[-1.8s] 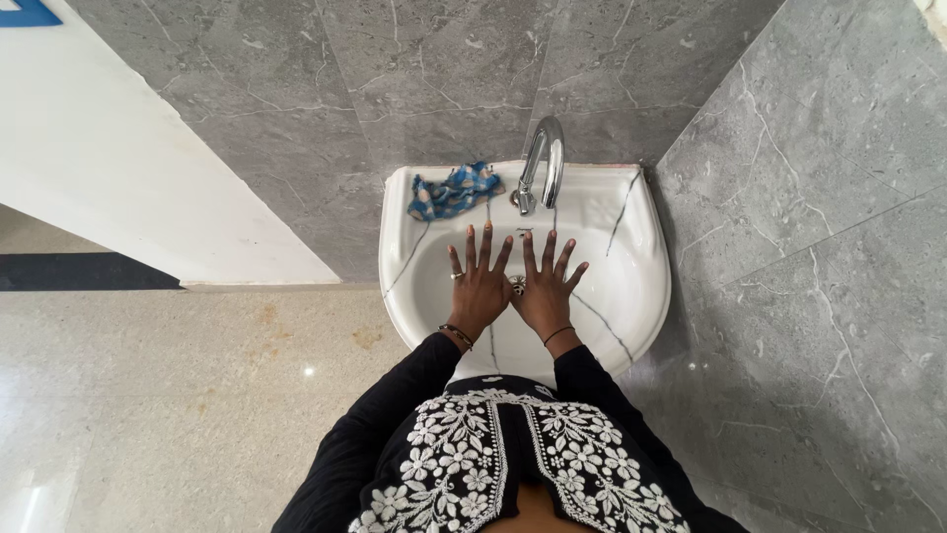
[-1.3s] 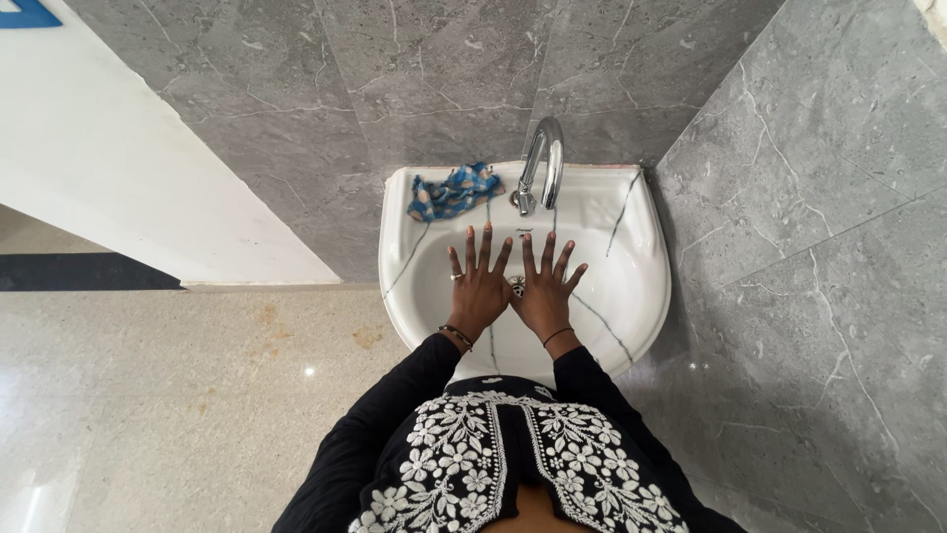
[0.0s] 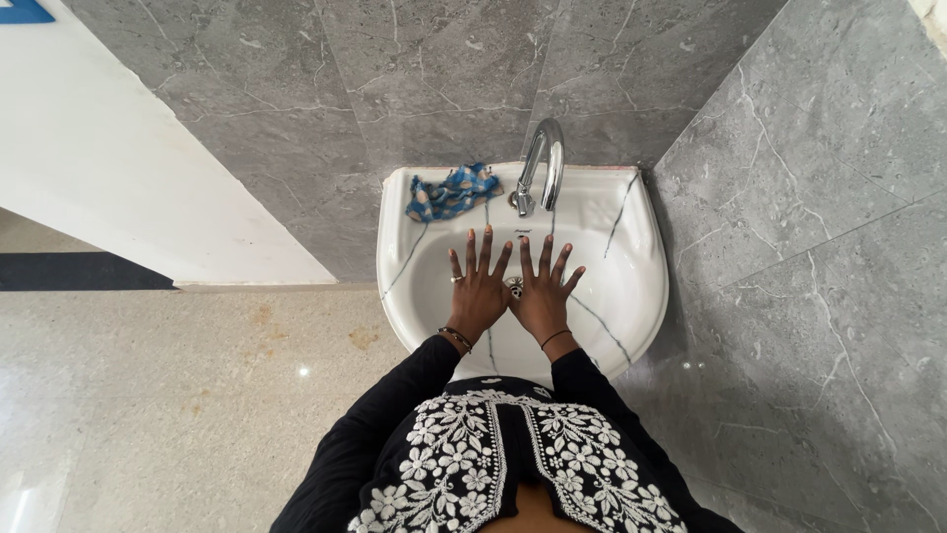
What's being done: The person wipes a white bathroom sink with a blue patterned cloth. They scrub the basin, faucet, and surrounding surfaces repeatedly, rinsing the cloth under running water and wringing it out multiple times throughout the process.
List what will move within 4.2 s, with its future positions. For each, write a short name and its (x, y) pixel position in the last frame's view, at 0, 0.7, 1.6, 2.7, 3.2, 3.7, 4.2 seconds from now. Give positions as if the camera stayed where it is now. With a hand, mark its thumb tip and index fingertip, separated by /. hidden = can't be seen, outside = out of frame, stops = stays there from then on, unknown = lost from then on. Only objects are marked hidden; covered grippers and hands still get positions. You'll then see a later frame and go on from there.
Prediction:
blue patterned cloth: (450, 194) (450, 194) (451, 194) (537, 271) (537, 270) (543, 277) (532, 260)
left hand: (502, 284)/(508, 242) (492, 280)/(496, 238) (440, 229)/(447, 203) (519, 291)/(520, 249) (526, 250)/(515, 241) (531, 242)/(526, 242) (525, 219)/(517, 196)
right hand: (502, 289)/(525, 241) (496, 290)/(509, 238) (456, 228)/(455, 196) (557, 273)/(570, 268) (555, 273)/(569, 273) (535, 277)/(547, 263) (540, 253)/(549, 244)

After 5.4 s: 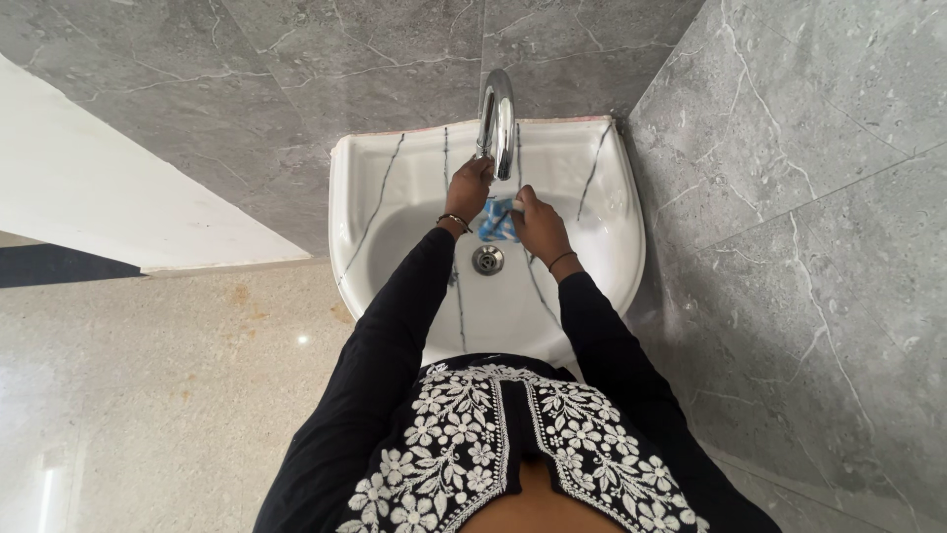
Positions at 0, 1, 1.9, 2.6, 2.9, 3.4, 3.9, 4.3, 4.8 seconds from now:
blue patterned cloth: (499, 219) (499, 243) (476, 229) (504, 225) (550, 219) (535, 216) (463, 226) (465, 225) (495, 212)
left hand: (488, 168)/(491, 166) (490, 218)/(492, 216) (445, 205)/(437, 197) (466, 208)/(474, 195) (513, 204)/(515, 188) (488, 199)/(495, 183) (420, 210)/(428, 203) (443, 206)/(435, 201) (506, 235)/(490, 191)
right hand: (513, 213)/(521, 202) (509, 214)/(507, 198) (498, 211)/(525, 203) (531, 211)/(526, 195) (578, 203)/(572, 187) (560, 203)/(556, 192) (494, 212)/(496, 205) (505, 209)/(507, 201) (501, 206)/(503, 192)

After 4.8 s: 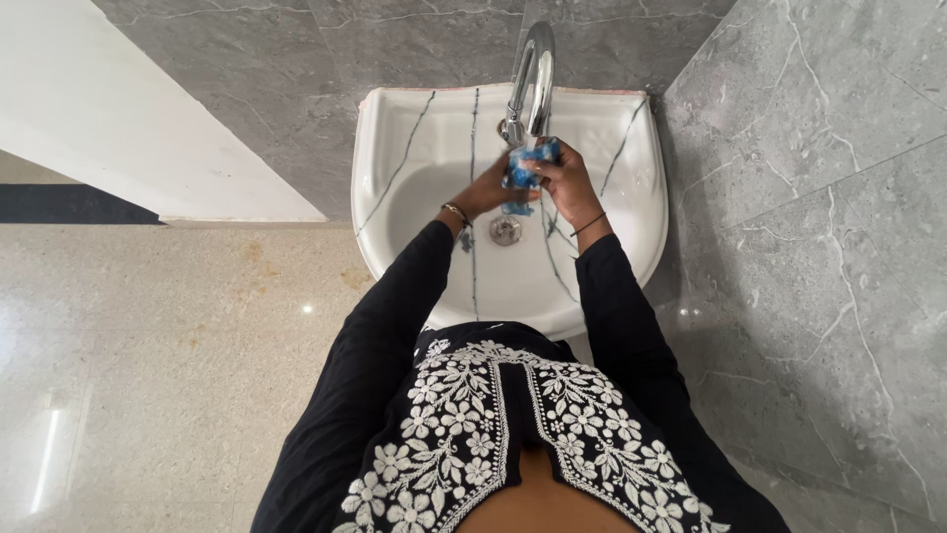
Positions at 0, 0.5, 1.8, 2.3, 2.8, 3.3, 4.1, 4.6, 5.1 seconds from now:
blue patterned cloth: (524, 170) (533, 171) (539, 178) (540, 179) (518, 190) (510, 197) (532, 234) (535, 244) (508, 216)
left hand: (533, 196)/(519, 151) (528, 182)/(522, 152) (527, 161)/(493, 119) (528, 178)/(508, 126) (519, 223)/(518, 184) (512, 243)/(502, 234) (533, 222)/(535, 212) (533, 221)/(536, 211) (503, 219)/(489, 206)
right hand: (531, 163)/(535, 149) (560, 154)/(537, 162) (556, 163)/(541, 176) (560, 160)/(548, 185) (516, 177)/(517, 167) (518, 229)/(499, 192) (521, 245)/(526, 240) (525, 236)/(533, 241) (542, 204)/(529, 185)

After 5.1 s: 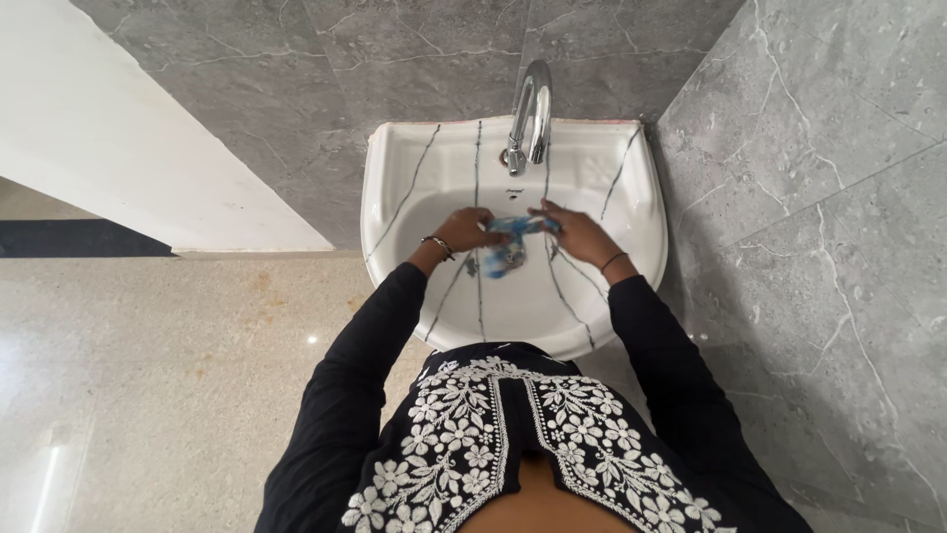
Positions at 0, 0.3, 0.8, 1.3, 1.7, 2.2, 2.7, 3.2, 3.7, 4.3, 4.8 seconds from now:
blue patterned cloth: (511, 240) (536, 174) (552, 76) (540, 151) (536, 118) (527, 99) (533, 85) (541, 147) (548, 63) (507, 161) (519, 175)
left hand: (506, 243)/(492, 231) (504, 188)/(477, 166) (541, 89)/(534, 73) (526, 173)/(526, 146) (527, 150)/(538, 121) (522, 103)/(519, 85) (519, 105)/(515, 72) (516, 161)/(531, 148) (527, 98)/(527, 56) (500, 171)/(496, 140) (492, 180)/(505, 149)
right hand: (543, 229)/(530, 211) (584, 162)/(576, 154) (551, 90)/(555, 59) (539, 173)/(545, 161) (563, 143)/(568, 119) (537, 113)/(535, 104) (540, 102)/(545, 75) (543, 174)/(540, 168) (546, 102)/(545, 64) (519, 166)/(523, 157) (520, 190)/(525, 188)

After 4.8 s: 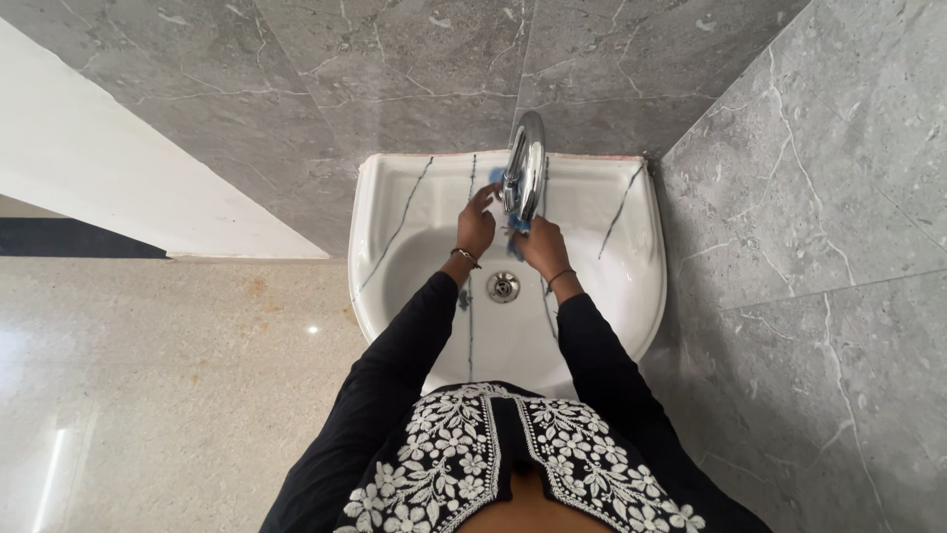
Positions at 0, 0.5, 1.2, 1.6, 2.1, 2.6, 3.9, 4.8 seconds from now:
blue patterned cloth: (513, 212) (507, 191) (516, 210) (555, 235) (555, 187) (527, 223) (593, 203) (590, 234)
left hand: (485, 215)/(499, 184) (493, 198)/(483, 181) (516, 208)/(511, 189) (517, 253)/(531, 231) (512, 243)/(522, 232) (513, 203)/(520, 193) (503, 203)/(509, 197) (502, 199)/(506, 199)
right hand: (513, 230)/(519, 227) (530, 192)/(532, 177) (531, 206)/(523, 187) (588, 222)/(581, 223) (569, 176)/(558, 155) (529, 190)/(533, 164) (612, 177)/(648, 166) (589, 235)/(617, 213)

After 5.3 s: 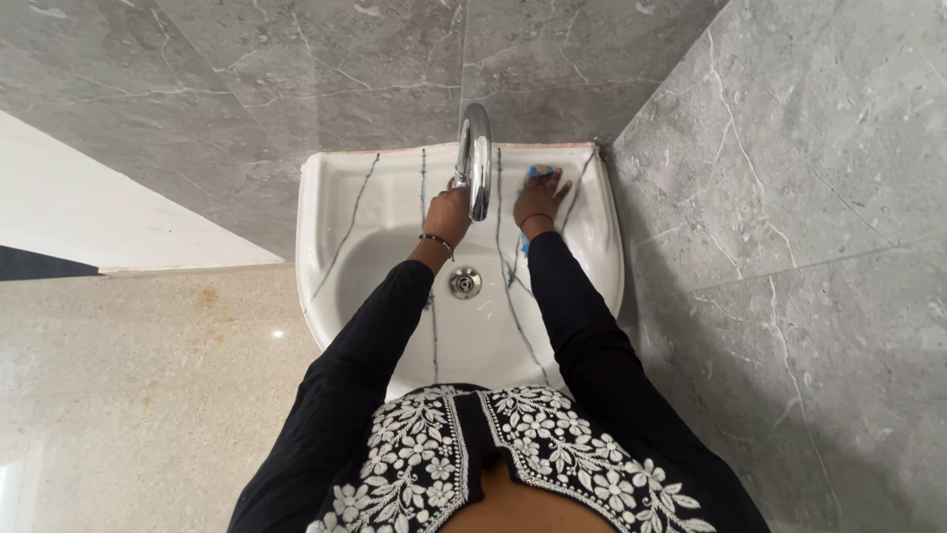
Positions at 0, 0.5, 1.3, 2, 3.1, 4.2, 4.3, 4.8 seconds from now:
blue patterned cloth: (533, 190) (500, 219) (534, 195) (528, 193) (594, 226) (593, 217) (596, 232) (540, 332)
left hand: (464, 203)/(467, 203) (468, 199)/(473, 199) (468, 197)/(475, 198) (473, 197)/(475, 200) (472, 195)/(475, 193) (490, 200)/(490, 191) (511, 224)/(512, 215) (543, 280)/(524, 294)
right hand: (523, 198)/(541, 170) (502, 224)/(483, 202) (572, 188)/(602, 166) (508, 236)/(500, 212) (563, 253)/(587, 213) (582, 239)/(592, 199) (578, 261)/(592, 217) (500, 357)/(519, 332)

